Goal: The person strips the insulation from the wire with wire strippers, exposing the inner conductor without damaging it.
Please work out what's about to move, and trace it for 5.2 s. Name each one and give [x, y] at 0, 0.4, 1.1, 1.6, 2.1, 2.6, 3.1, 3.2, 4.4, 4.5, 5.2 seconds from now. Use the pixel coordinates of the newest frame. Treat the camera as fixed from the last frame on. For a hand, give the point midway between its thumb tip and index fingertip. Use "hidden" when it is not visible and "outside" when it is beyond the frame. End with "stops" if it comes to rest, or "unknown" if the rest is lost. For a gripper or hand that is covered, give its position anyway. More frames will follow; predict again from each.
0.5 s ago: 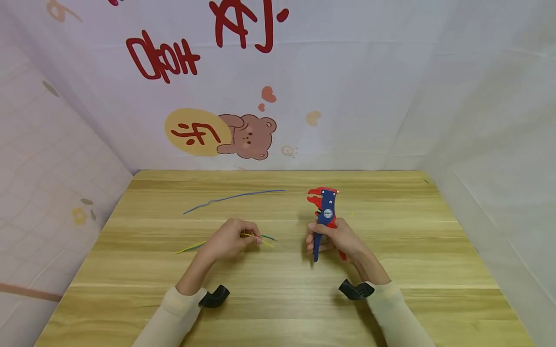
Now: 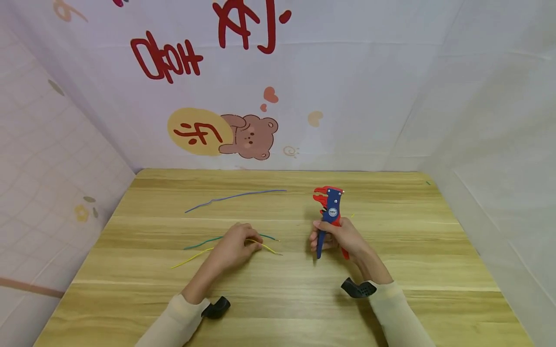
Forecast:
red and blue wire stripper: [332, 212] [335, 211] [337, 213] [338, 215] [339, 214] [338, 213] [336, 213] [335, 213] [325, 216] [323, 216] [318, 221]
blue wire: [234, 197] [234, 197] [234, 197] [234, 197] [235, 199] [230, 202] [223, 204] [222, 205] [218, 220] stops
left hand: [261, 247] [258, 238] [255, 195] [262, 191] [265, 195] [259, 195] [261, 197] [262, 197] [265, 209] stops
right hand: [314, 229] [317, 227] [319, 226] [320, 228] [321, 227] [320, 228] [319, 229] [318, 229] [308, 235] [307, 236] [302, 242]

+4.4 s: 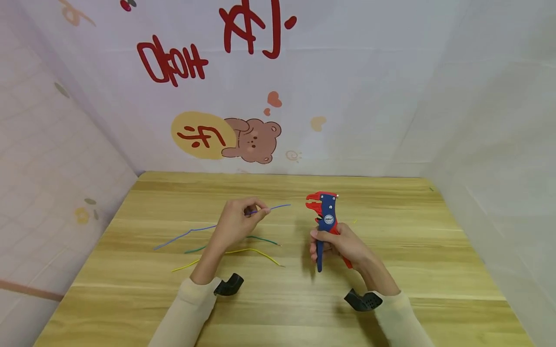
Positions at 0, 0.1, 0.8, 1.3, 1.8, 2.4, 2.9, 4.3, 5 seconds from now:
red and blue wire stripper: [328, 220] [327, 221] [322, 225] [319, 227] [320, 227] [320, 229] [320, 228] [313, 230] [314, 230]
left hand: [268, 213] [268, 213] [269, 216] [272, 217] stops
right hand: [311, 239] [310, 241] [306, 246] [304, 250] [305, 250] [304, 253] [305, 252] [298, 252] [298, 253]

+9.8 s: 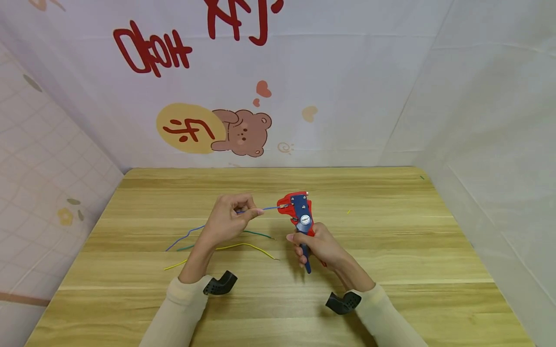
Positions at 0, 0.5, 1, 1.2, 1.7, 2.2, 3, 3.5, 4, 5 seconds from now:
red and blue wire stripper: [305, 220] [305, 219] [304, 219] [305, 219] [304, 219] [346, 201] [339, 207] [349, 210] [366, 212] hidden
blue wire: [221, 220] [220, 219] [221, 220] [221, 220] [222, 219] [184, 209] [200, 211] [205, 214] [206, 218] hidden
left hand: [257, 217] [257, 216] [257, 216] [256, 216] [255, 217] [213, 206] [235, 205] [236, 205] [241, 212] unknown
right hand: [291, 245] [290, 245] [289, 244] [289, 244] [288, 243] [322, 219] [323, 223] [337, 224] [358, 226] unknown

